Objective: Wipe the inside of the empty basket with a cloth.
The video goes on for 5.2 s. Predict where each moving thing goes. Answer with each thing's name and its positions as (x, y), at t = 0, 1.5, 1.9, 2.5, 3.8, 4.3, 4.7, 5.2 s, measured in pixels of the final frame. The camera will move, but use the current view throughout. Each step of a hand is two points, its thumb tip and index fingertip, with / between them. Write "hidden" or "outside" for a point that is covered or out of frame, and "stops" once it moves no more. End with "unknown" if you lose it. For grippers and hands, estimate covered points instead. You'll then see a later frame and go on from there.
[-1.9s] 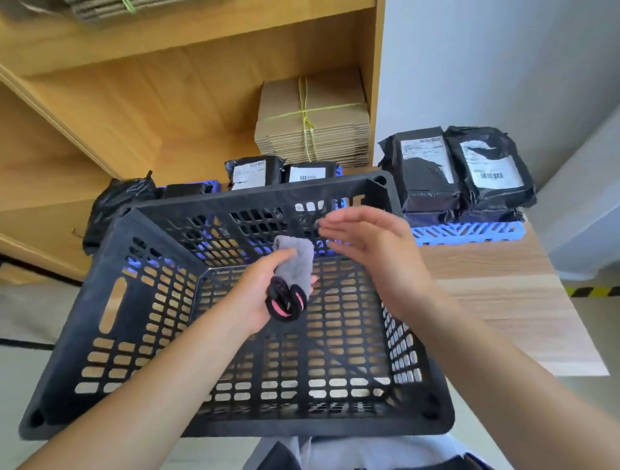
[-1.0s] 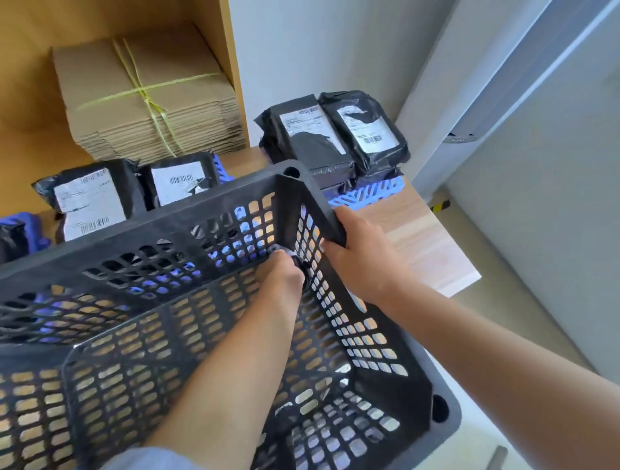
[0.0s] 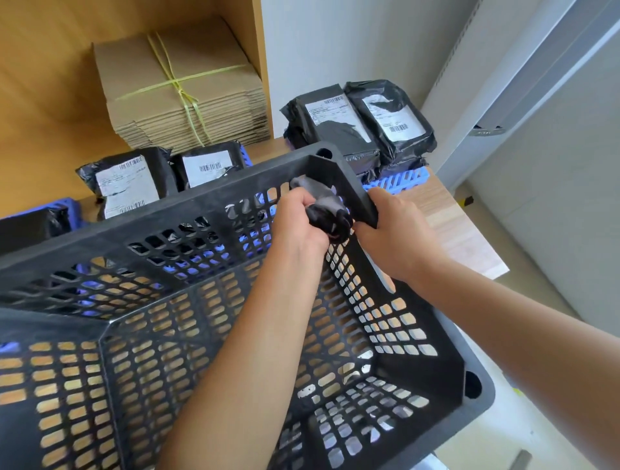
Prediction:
grey and pink cloth: (325, 207) hidden (315, 237) (323, 190) (318, 239) (335, 217) (324, 267) (327, 268)
right hand: (359, 218)/(366, 216) (357, 217)/(362, 215) (358, 217)/(362, 215) (355, 211)/(367, 215) (364, 197)/(376, 227) (363, 189)/(372, 224) (364, 185)/(376, 225) (355, 188)/(377, 229)

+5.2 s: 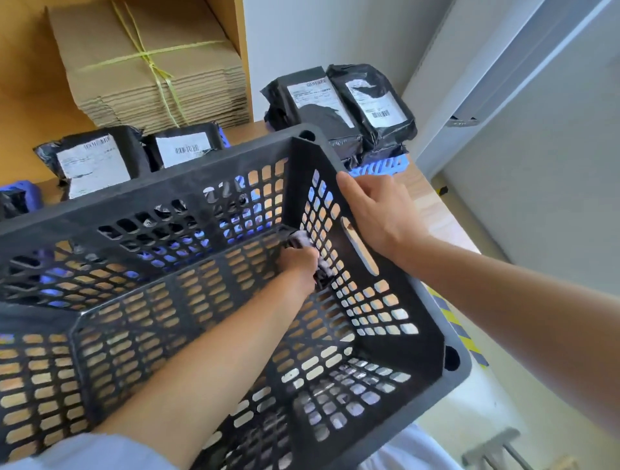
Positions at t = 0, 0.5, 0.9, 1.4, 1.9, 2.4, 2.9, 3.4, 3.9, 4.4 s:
grey and pink cloth: (310, 254) (328, 247) (349, 283) (321, 273) (347, 272) (324, 301) (346, 314) (383, 321) (365, 326) (354, 346)
black plastic basket: (218, 310) (217, 308) (211, 315) (213, 309) (212, 309) (205, 314) (217, 312) (212, 315) (217, 322) (222, 312)
left hand: (316, 255)/(311, 256) (328, 257)/(334, 247) (346, 293)/(355, 280) (328, 284)/(326, 276) (353, 283)/(357, 273) (319, 306)/(316, 298) (345, 313)/(339, 317) (384, 311)/(388, 308) (355, 335)/(351, 325) (346, 345)/(347, 350)
right hand: (341, 171)/(362, 212) (337, 172)/(367, 210) (337, 173)/(366, 210) (338, 173)/(364, 212) (335, 173)/(361, 213) (353, 176)/(355, 172) (395, 248)/(411, 294) (398, 247)/(416, 297) (406, 247)/(425, 297) (401, 247)/(423, 297)

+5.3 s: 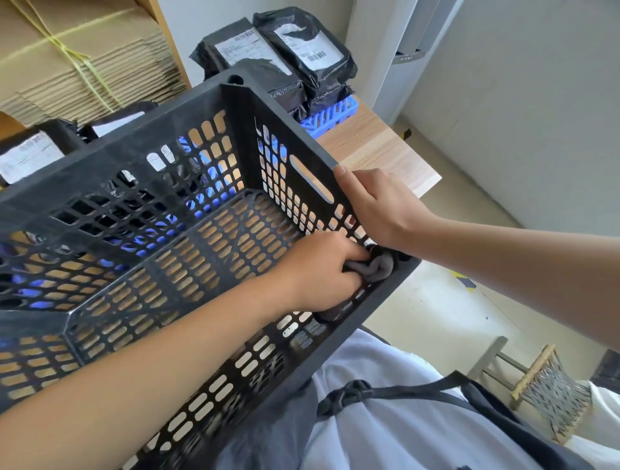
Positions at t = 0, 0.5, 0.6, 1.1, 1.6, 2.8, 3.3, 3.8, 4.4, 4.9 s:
grey and pink cloth: (368, 271) (291, 290) (287, 293) (330, 287) (337, 285) (320, 302) (313, 318) (308, 318) (262, 264) (236, 303)
black plastic basket: (194, 276) (190, 281) (190, 281) (198, 271) (208, 265) (210, 269) (204, 268) (176, 282) (189, 293) (189, 293)
left hand: (356, 269)/(353, 280) (302, 256)/(305, 269) (299, 255)/(293, 271) (338, 279)/(320, 295) (332, 271)/(331, 283) (316, 290)/(311, 301) (324, 282)/(314, 309) (330, 269)/(331, 305) (250, 222)/(256, 229) (170, 291)/(176, 307)
right hand: (336, 165)/(363, 206) (367, 157)/(358, 178) (404, 158)/(391, 173) (399, 232)/(377, 240) (409, 236)/(375, 241) (402, 240)/(382, 242) (403, 238)/(383, 242) (399, 232)/(385, 243) (225, 271)/(237, 249) (235, 299)/(232, 293)

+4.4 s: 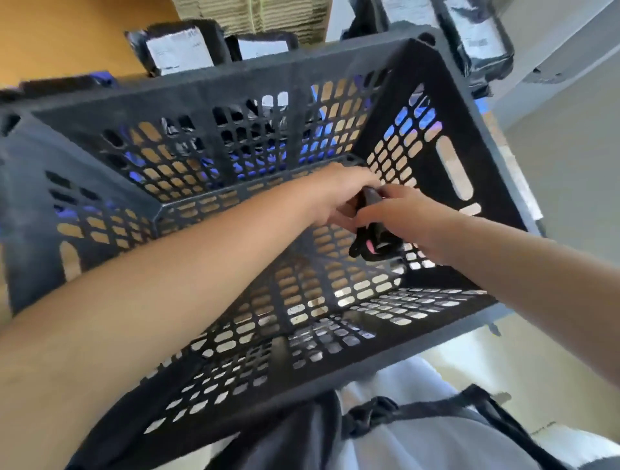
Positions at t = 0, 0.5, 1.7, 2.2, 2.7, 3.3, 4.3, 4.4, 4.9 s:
grey and pink cloth: (375, 231) (323, 257) (322, 314) (366, 338) (322, 307) (313, 323) (266, 314) (265, 333) (262, 348)
black plastic basket: (271, 237) (271, 237) (294, 226) (291, 232) (291, 232) (292, 232) (278, 239) (274, 240) (268, 244)
left hand: (378, 187)/(378, 196) (303, 223)/(297, 239) (215, 376)/(207, 373) (224, 378)/(214, 380) (221, 378)/(211, 380) (218, 380)/(213, 384) (85, 423)/(56, 469) (71, 419)/outside (98, 425)/(40, 459)
right hand: (346, 224)/(355, 208) (324, 253)/(322, 246) (289, 333)/(313, 328) (312, 372)/(352, 351) (304, 309)/(297, 302) (257, 344)/(279, 349) (243, 333)/(248, 320) (236, 349)/(241, 338) (208, 373)/(235, 368)

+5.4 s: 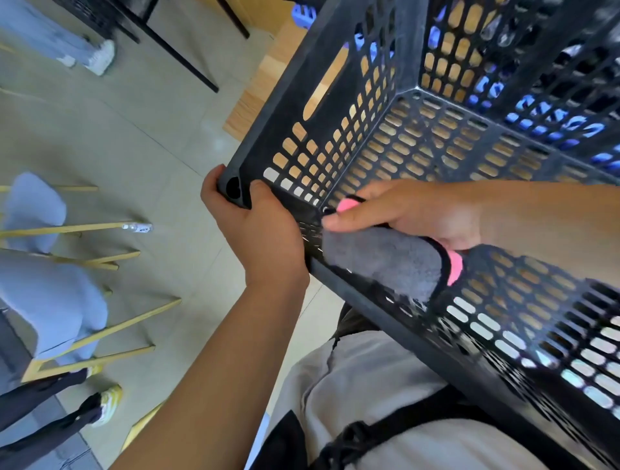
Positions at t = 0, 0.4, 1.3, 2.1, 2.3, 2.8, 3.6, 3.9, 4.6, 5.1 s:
grey and pink cloth: (387, 254) (360, 248) (345, 239) (337, 233) (325, 229) (323, 205) (350, 202) (333, 205) (300, 191) (281, 164)
black plastic basket: (460, 199) (449, 192) (470, 195) (441, 183) (459, 190) (483, 202) (440, 168) (415, 152) (463, 179) (479, 191)
left hand: (260, 190)/(230, 166) (257, 193)/(226, 166) (242, 184)/(236, 167) (224, 168)/(247, 161) (224, 168)/(248, 170) (220, 166)/(238, 168) (318, 17)/(328, 70) (319, 25)/(298, 95) (321, 4)/(324, 51) (329, 27)/(341, 63)
right hand: (330, 228)/(340, 242) (350, 234)/(348, 235) (311, 225)/(292, 217) (321, 225)/(313, 219) (305, 219)/(298, 217) (299, 183)/(284, 175) (339, 186)/(354, 186) (324, 197)/(330, 194) (297, 181)/(301, 170) (267, 146)/(261, 134)

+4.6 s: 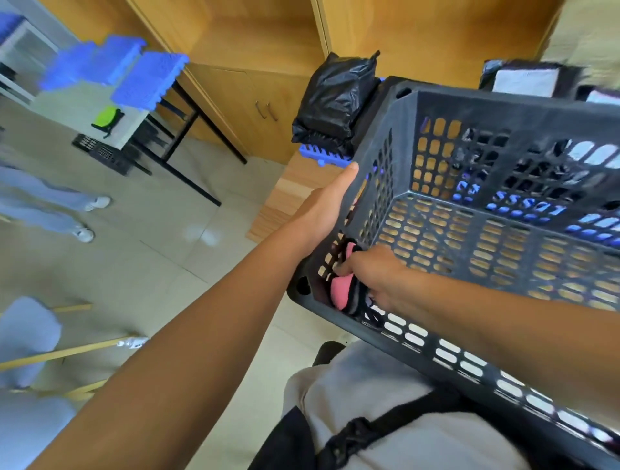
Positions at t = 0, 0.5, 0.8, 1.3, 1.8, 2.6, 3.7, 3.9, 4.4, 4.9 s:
grey and pink cloth: (346, 282) (341, 261) (385, 274) (363, 278) (345, 270) (384, 265) (364, 253) (379, 265) (383, 249) (380, 236)
black plastic basket: (489, 257) (503, 265) (494, 261) (488, 256) (505, 265) (497, 256) (502, 263) (505, 265) (495, 255) (496, 256)
left hand: (367, 157)/(351, 177) (366, 166)/(367, 184) (363, 161)/(348, 178) (363, 156)/(345, 180) (364, 155)/(356, 174) (356, 151)/(350, 191) (361, 153)/(340, 175) (376, 150)/(355, 178) (376, 136)/(352, 157) (382, 134)/(352, 161)
right hand: (342, 274)/(345, 264) (332, 249)/(320, 240) (378, 264)/(382, 261) (361, 268)/(366, 268) (338, 254)/(360, 256) (379, 254)/(389, 252) (350, 234)/(359, 232) (372, 261)/(372, 256) (384, 236)/(388, 237) (381, 217)/(380, 210)

